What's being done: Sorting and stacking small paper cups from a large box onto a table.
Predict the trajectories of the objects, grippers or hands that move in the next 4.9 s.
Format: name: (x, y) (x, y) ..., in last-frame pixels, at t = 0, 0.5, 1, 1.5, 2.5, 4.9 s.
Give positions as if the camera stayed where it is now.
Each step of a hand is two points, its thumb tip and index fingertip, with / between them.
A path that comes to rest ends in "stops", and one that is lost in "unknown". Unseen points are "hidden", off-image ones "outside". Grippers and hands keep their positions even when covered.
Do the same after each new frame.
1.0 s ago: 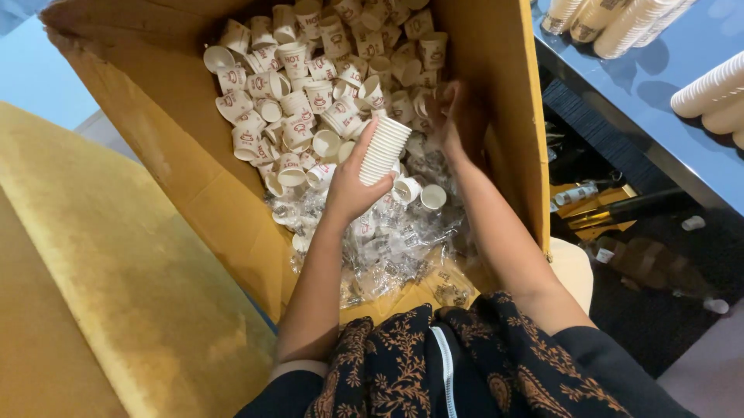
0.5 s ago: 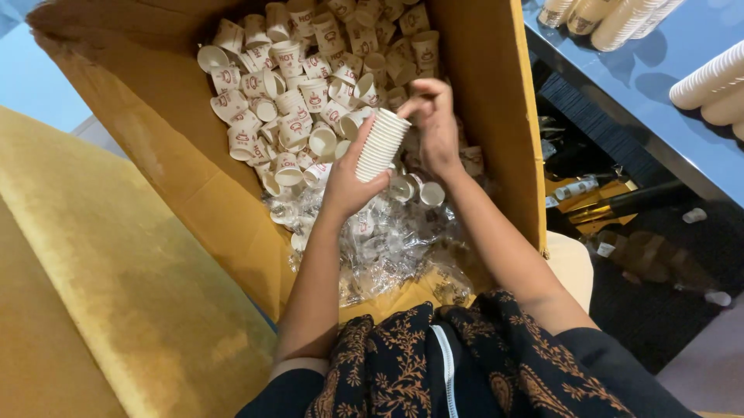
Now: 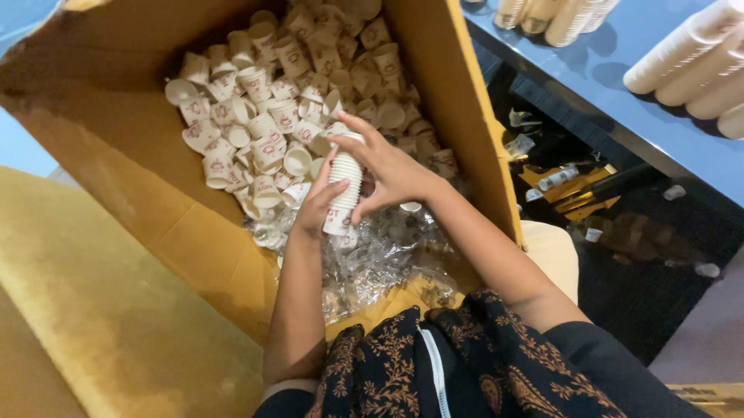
stack of nested white paper cups: (344, 186) (458, 134) outside outside (719, 138) hidden
large cardboard box of paper cups: (285, 163) (285, 163) (285, 163) (285, 163) (287, 170) (303, 174)
left hand: (342, 180)/(337, 146) (416, 213)/(410, 206) (471, 286)/(483, 227) (467, 282)/(481, 224) (107, 146)/(85, 113) (189, 254)/(188, 232)
right hand: (351, 216)/(331, 137) (402, 151)/(413, 123) outside (735, 117)/outside (472, 226)/(484, 189) unknown

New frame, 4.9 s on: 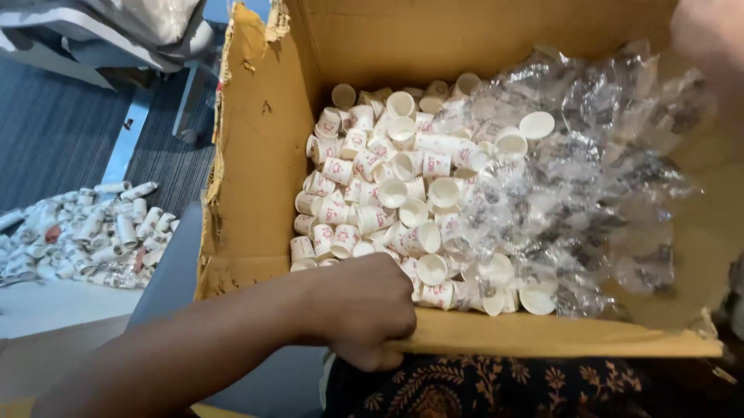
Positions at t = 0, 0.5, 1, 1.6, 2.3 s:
large cardboard box of paper cups: (465, 186) (458, 186) (439, 223) stops
small white paper cup with red print: hidden hidden (414, 107) (412, 164) (410, 163)
left hand: (391, 356)/(374, 329) (397, 355)/(370, 313) (390, 108)/(395, 79) (369, 157)/(378, 129) (364, 155)/(375, 124)

